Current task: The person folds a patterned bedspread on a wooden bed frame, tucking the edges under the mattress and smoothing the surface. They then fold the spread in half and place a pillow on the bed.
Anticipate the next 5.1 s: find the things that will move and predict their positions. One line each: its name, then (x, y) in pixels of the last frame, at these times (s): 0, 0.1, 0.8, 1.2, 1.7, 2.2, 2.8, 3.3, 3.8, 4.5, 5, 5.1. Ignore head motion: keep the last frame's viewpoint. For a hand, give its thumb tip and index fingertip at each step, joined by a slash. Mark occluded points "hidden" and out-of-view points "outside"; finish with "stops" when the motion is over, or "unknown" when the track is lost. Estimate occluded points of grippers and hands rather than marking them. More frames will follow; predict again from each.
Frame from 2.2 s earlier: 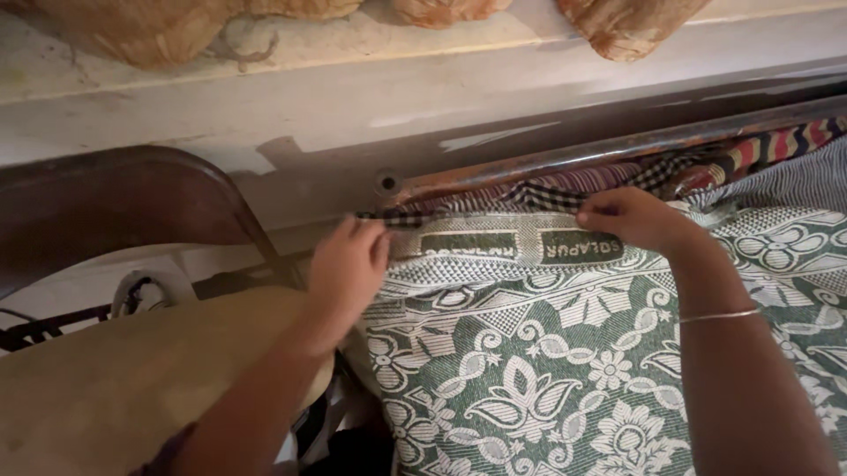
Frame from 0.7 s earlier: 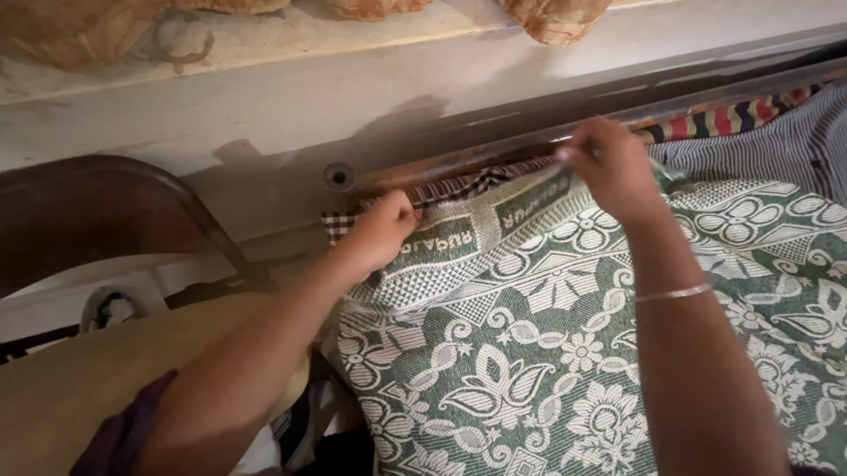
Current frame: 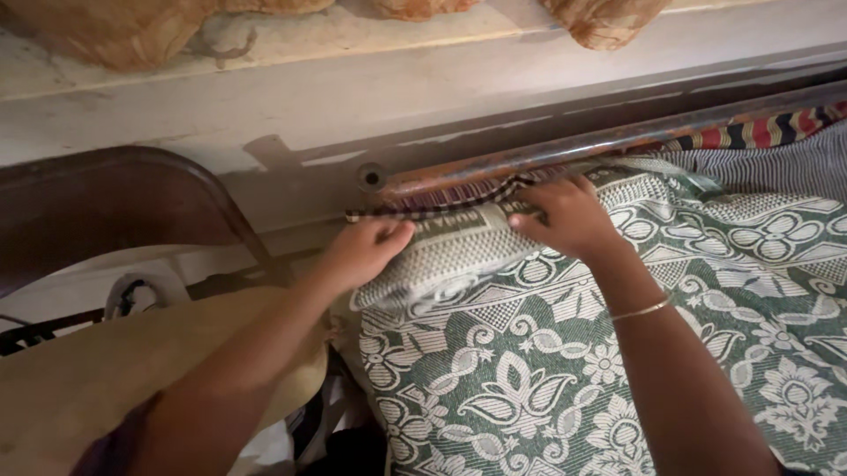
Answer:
green and white floral bedspread: (556, 350) (551, 347) (583, 332) (600, 360) outside (613, 451) stops
left hand: (409, 233)/(407, 237) (405, 246)/(392, 237) (347, 226)/(332, 226) (359, 218)/(344, 208) (337, 233)/(320, 217) (440, 380)/(444, 330) outside outside outside outside outside outside
right hand: (513, 221)/(520, 197) (506, 210)/(513, 191) (448, 257)/(469, 228) (370, 266)/(427, 227) (387, 374)/(411, 338) outside outside outside outside outside outside outside

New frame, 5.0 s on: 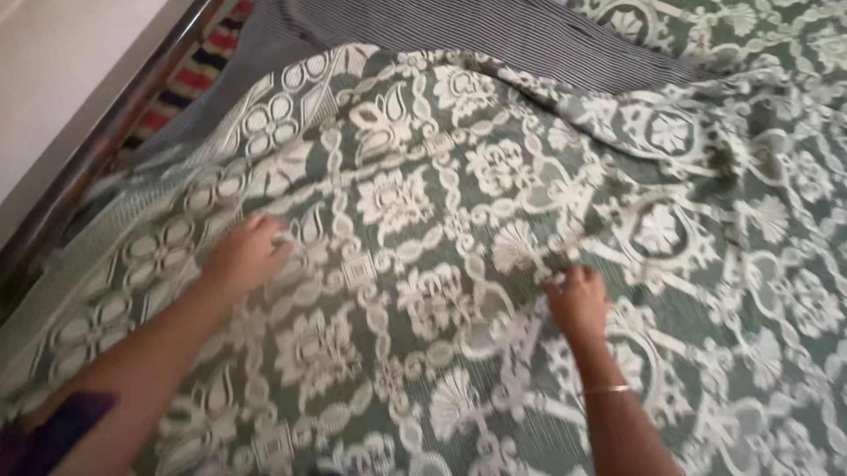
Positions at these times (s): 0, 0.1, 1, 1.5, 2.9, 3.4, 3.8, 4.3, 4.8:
green and white floral bedspread: (476, 278) (476, 278) (476, 278) (476, 278) (476, 278) (476, 278) (277, 161) (282, 169) (270, 170)
left hand: (289, 245)/(279, 224) (316, 183)/(304, 158) (344, 128)/(303, 84) (347, 131)/(306, 84) (344, 113)/(304, 71) (293, 109)/(269, 81) (154, 139)/(147, 128) (155, 180)/(166, 173) (134, 166)/(140, 162)
right hand: (546, 286)/(562, 272) (552, 229)/(575, 227) (547, 157)/(574, 172) (549, 170)/(573, 187) unknown

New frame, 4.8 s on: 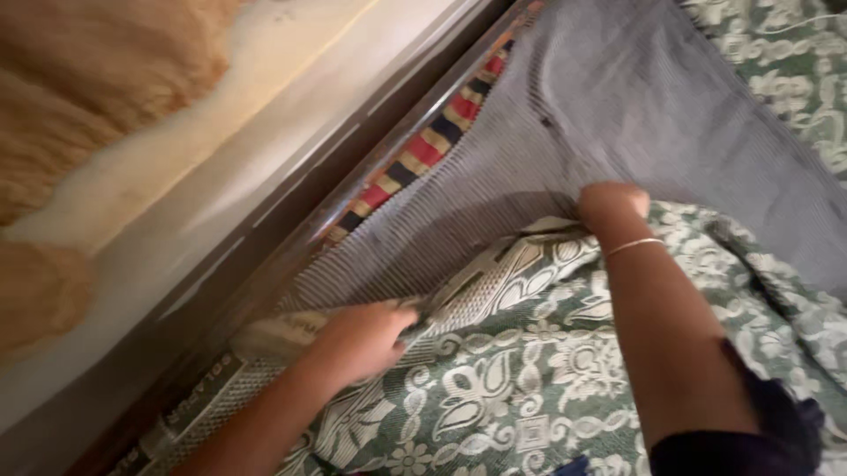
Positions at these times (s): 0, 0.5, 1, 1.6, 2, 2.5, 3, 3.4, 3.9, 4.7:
green and white floral bedspread: (529, 370) (538, 333) (517, 365) outside (448, 471) (448, 472) outside outside outside outside
left hand: (397, 341)/(400, 329) (385, 255)/(378, 252) (373, 354)/(360, 328) outside outside outside outside outside outside outside
right hand: (591, 213)/(603, 211) (617, 140)/(629, 142) (551, 173)/(560, 173) (401, 406)/(405, 402) (400, 404)/(405, 392) (391, 411)/(387, 404) (357, 455)/(350, 443) (354, 459)/(340, 441) (343, 475)/(335, 464) (340, 444)/(345, 435)

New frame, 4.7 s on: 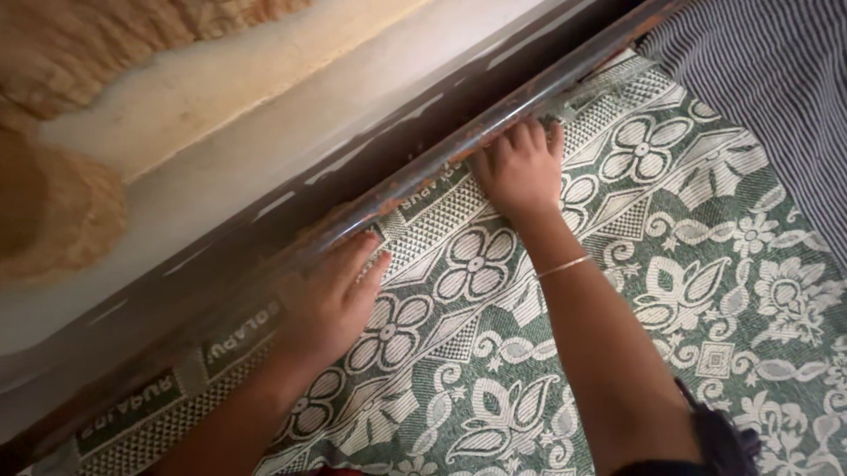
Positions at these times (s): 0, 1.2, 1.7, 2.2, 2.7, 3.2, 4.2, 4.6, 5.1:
green and white floral bedspread: (536, 331) (599, 303) (618, 296) (639, 289) (635, 275) (631, 269) (623, 282) (647, 277) (665, 224)
left hand: (381, 286)/(383, 252) (533, 171)/(520, 124) (515, 180)/(508, 130) (512, 185)/(505, 137) (511, 185)/(501, 139) (512, 186)/(502, 140) (508, 188)/(499, 142) (511, 189)/(502, 143) (511, 198)/(500, 150)
right hand: (485, 150)/(495, 137) (742, 130)/(743, 121) (640, 159)/(632, 133) (727, 109)/(729, 116) (761, 90)/(766, 79) (731, 90)/(735, 93) (725, 143)/(729, 175) outside/(825, 97) outside

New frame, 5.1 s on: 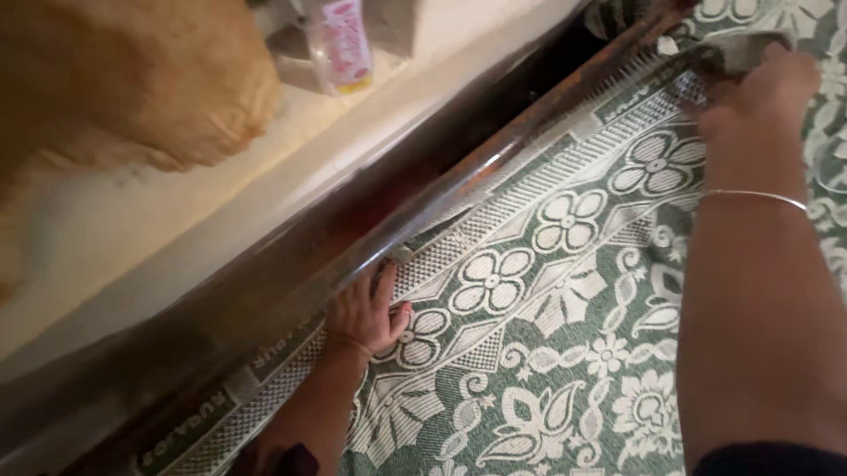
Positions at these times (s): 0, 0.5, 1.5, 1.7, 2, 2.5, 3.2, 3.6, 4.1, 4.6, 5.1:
green and white floral bedspread: (556, 324) (532, 321) (543, 356) (546, 367) (561, 378) (553, 352) (555, 339) (549, 344) (548, 351) (570, 324) (570, 324)
left hand: (408, 302)/(390, 261) (412, 308)/(396, 266) (392, 288)/(378, 247) (380, 278)/(367, 239) (404, 258)/(411, 238) (452, 198)/(413, 170) (470, 204)/(457, 205) (459, 196)/(437, 151) (528, 221)/(531, 184) (514, 210)/(510, 165) (494, 217)/(492, 173)
right hand: (782, 49)/(753, 32) (691, 58)/(670, 49) (637, 260)/(648, 249) (653, 300)/(682, 276) (638, 292)/(668, 268) (625, 302)/(660, 280) (624, 305)/(658, 287) (624, 304)/(658, 286) (622, 305)/(654, 287) (604, 307)/(640, 290) (589, 315)/(622, 297)

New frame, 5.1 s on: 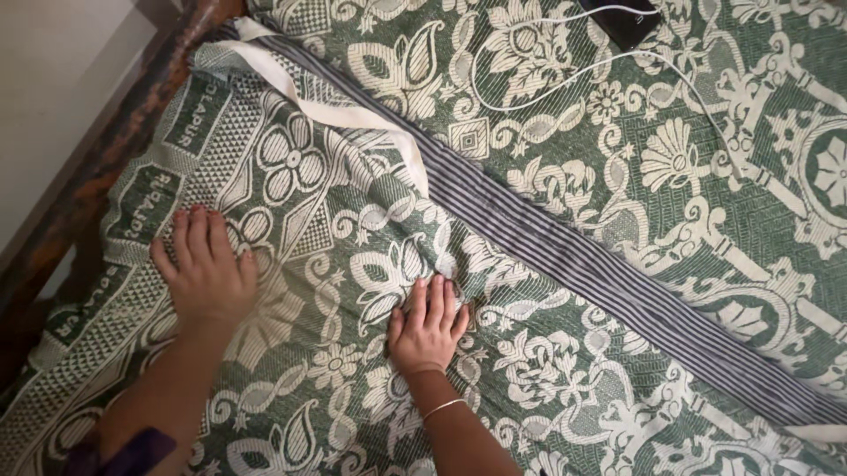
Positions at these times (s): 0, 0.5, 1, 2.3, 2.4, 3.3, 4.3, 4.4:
green and white floral bedspread: (371, 331) (371, 331) (371, 331) (365, 356) (361, 355) (357, 326) (381, 323) (380, 322)
left hand: (248, 252)/(212, 213) (256, 251)/(221, 212) (260, 205)/(244, 175) (275, 32)/(248, 1) (273, 26)/(244, 3) (237, 11)/outside (303, 95)/(319, 29) (303, 98)/(322, 40)
right hand: (397, 308)/(422, 279) (399, 309)/(424, 281) (418, 303)/(443, 275) (490, 259)/(494, 248) (492, 284)/(491, 267) (547, 219)/(557, 221) (502, 209)/(517, 197) (500, 209)/(517, 193)

